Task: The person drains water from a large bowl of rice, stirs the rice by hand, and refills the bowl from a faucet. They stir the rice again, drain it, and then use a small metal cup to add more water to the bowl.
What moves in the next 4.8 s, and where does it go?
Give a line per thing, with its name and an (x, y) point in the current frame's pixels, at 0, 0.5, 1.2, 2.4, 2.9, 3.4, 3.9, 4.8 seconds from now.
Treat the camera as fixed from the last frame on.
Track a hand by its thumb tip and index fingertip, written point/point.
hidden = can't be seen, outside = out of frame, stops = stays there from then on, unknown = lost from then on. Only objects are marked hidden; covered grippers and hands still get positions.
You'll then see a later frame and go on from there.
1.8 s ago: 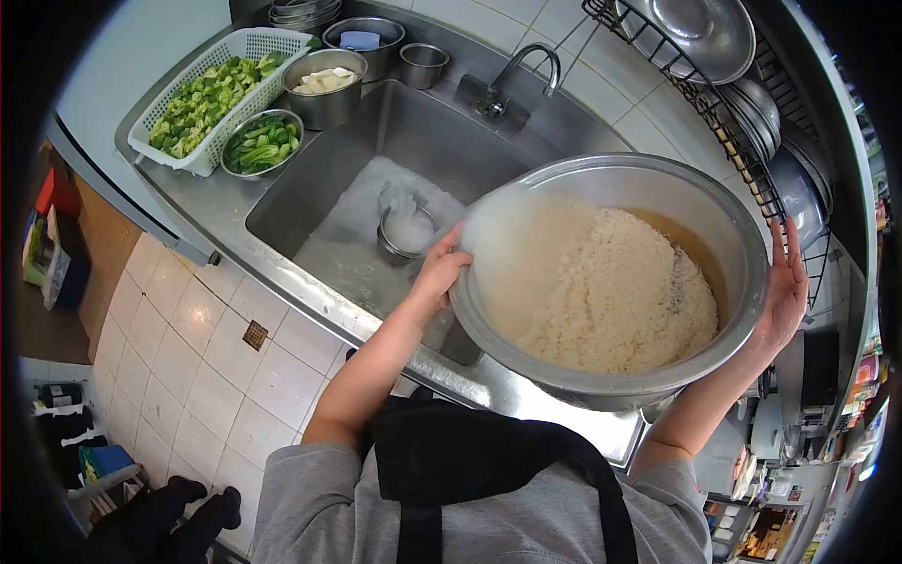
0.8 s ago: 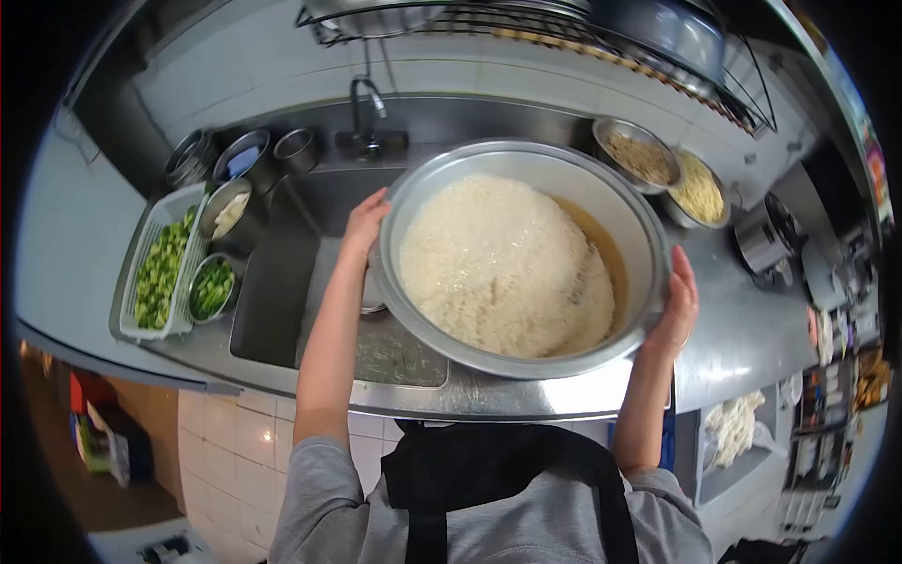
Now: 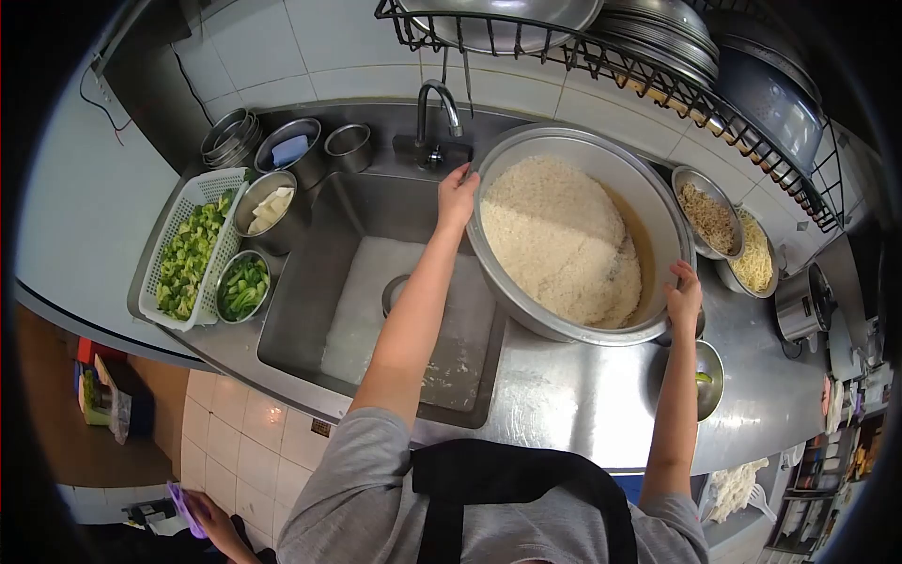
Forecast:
large metal bowl of rice: (581, 234) (587, 244) (612, 275) (610, 275) (621, 261) (618, 252) (622, 259) (614, 258)
left hand: (477, 172)/(472, 165) (530, 238)/(502, 195) (565, 466)/(565, 438) (454, 558)/(447, 552) (500, 503)/(490, 493) (561, 493)/(556, 474) (624, 397)/(625, 367) (635, 313)/(617, 314)
right hand: (668, 284)/(673, 268) (669, 275)/(680, 254) (599, 353)/(622, 338) (596, 344)/(615, 323) (595, 348)/(606, 328) (602, 346)/(598, 335) (600, 350)/(604, 330) (615, 332)/(621, 322)

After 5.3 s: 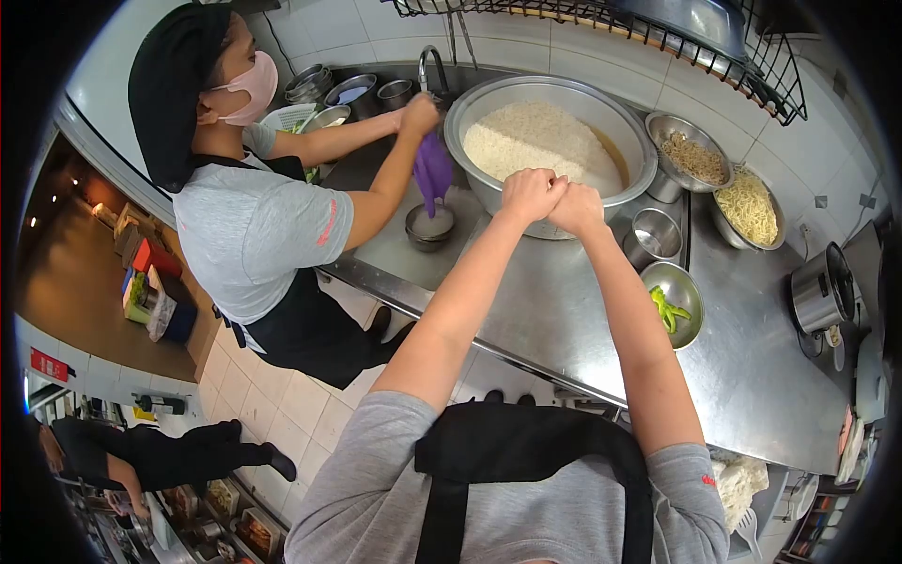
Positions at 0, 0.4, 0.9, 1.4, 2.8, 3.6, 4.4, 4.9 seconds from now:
large metal bowl of rice: (551, 145) (552, 145) (556, 144) (555, 145) (581, 156) (553, 144) stops

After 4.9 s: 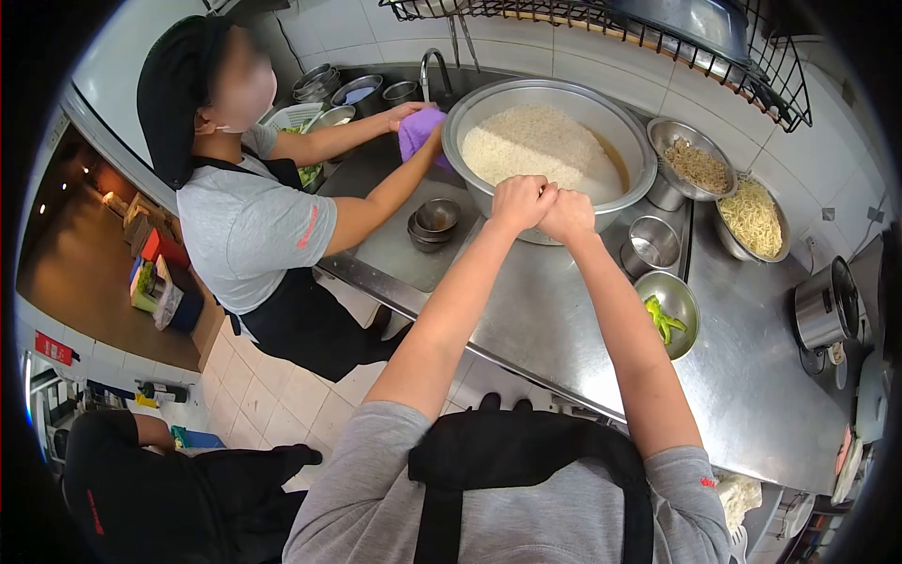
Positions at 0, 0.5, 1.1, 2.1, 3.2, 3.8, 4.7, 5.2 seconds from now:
large metal bowl of rice: (550, 149) (554, 149) (581, 167) (561, 154) hidden (557, 151) (557, 153) (549, 149)
small steel bowl of green pepper slices: (665, 316) (665, 316) (665, 316) (661, 316) (673, 230) (683, 228) (720, 278) (715, 268)
left hand: (552, 187)/(545, 192) (551, 191)/(546, 187) (557, 184)/(549, 180) (569, 196)/(544, 186) unknown
right hand: (541, 208)/(553, 208) (537, 207)/(549, 208) (540, 216)/(549, 211) (683, 292)/(696, 282) (699, 259)/(704, 255) (707, 255)/(717, 261) (726, 311)/(729, 315) (722, 252)/(749, 250)

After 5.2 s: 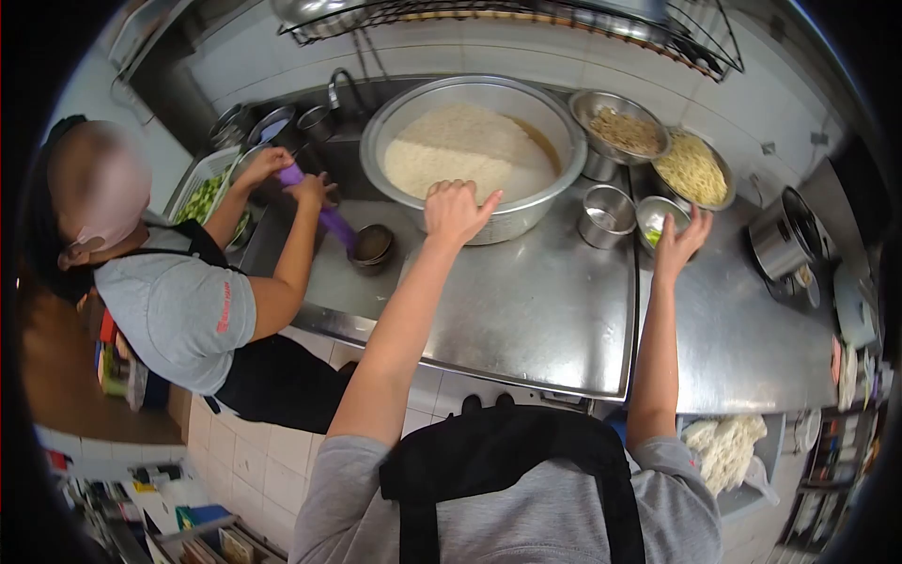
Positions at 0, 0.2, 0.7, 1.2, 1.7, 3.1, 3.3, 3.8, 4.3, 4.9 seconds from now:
large metal bowl of rice: (472, 149) (470, 149) (459, 145) (455, 149) (458, 156) (445, 149) (447, 152) (446, 153) (433, 146) (435, 150)
curved chrome faucet: (338, 73) (338, 73) (338, 73) (341, 73) (365, 71) (327, 72) stops
left hand: (494, 194)/(469, 197) (482, 189)/(469, 182) (353, 187)/(343, 173) (345, 69)/(351, 77) (378, 99)/(382, 99) (344, 141)/(343, 146) (345, 147)/(342, 151) (351, 148)/(344, 147) (342, 149)/(342, 132) (343, 143)/(346, 130)
right hand: (670, 214)/(697, 206) (534, 204)/(539, 181) (433, 216)/(456, 210) (421, 213)/(444, 208) (420, 213)/(441, 200) (498, 167)/(509, 173) (501, 162)/(515, 168) (485, 152)/(498, 156) (425, 108)/(432, 112) (413, 207)/(408, 203)

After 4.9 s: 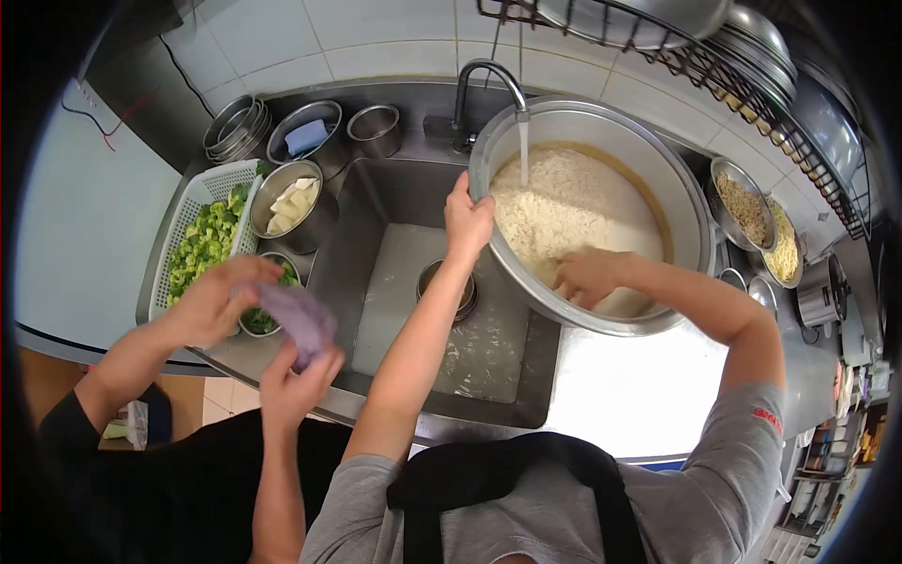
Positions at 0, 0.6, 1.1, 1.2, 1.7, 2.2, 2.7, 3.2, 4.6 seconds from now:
large metal bowl of rice: (592, 216) (610, 220) (618, 236) (621, 242) stops
left hand: (487, 197)/(485, 173) (518, 229)/(503, 200) (536, 263)/(522, 236) (542, 273)/(521, 247) (463, 513)/(460, 504) (443, 524)/(439, 518) (492, 512)/(490, 518) outside (756, 414)/(754, 394)
right hand: (579, 299)/(567, 288) (512, 228)/(507, 204) (646, 292)/(637, 280) (650, 259)/(648, 249) (664, 275)/(664, 268) (641, 294)/(645, 285) (651, 287)/(647, 279) (631, 290)/(636, 280) (720, 310)/(712, 288)

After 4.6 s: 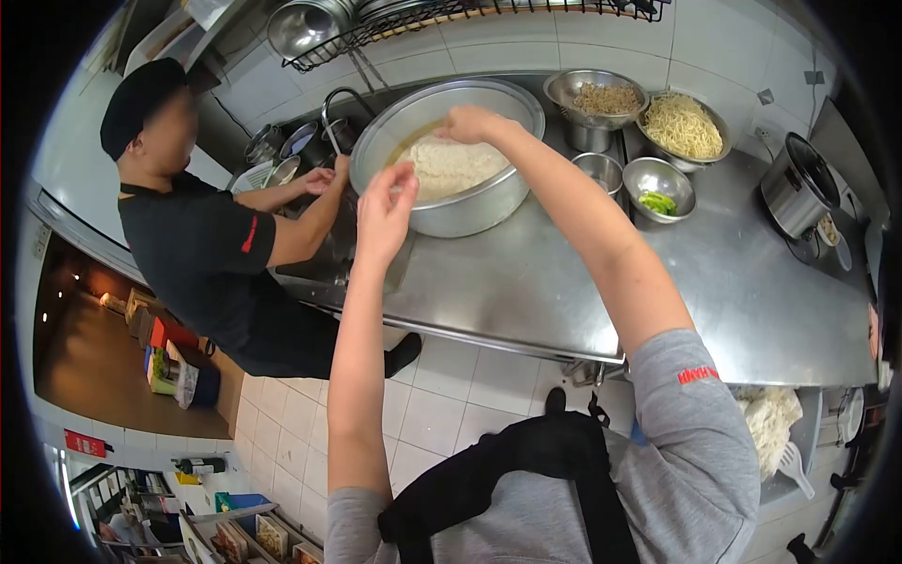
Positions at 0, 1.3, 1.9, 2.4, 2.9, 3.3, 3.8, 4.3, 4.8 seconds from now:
left hand: (414, 179)/(410, 166) (460, 165)/(434, 144) (452, 175)/(435, 158) (437, 144)/(437, 161) (410, 125)/(452, 151) (398, 130)/(446, 142) (377, 146)/(427, 140) (372, 140)/(416, 132) (432, 174)/(430, 166)
right hand: (436, 143)/(457, 139) (472, 174)/(508, 183) (475, 176)/(495, 188) (479, 175)/(492, 183) (481, 182)/(494, 187) (466, 165)/(462, 163) (453, 182)/(438, 166) (479, 167)/(479, 162) (488, 185)/(492, 177)

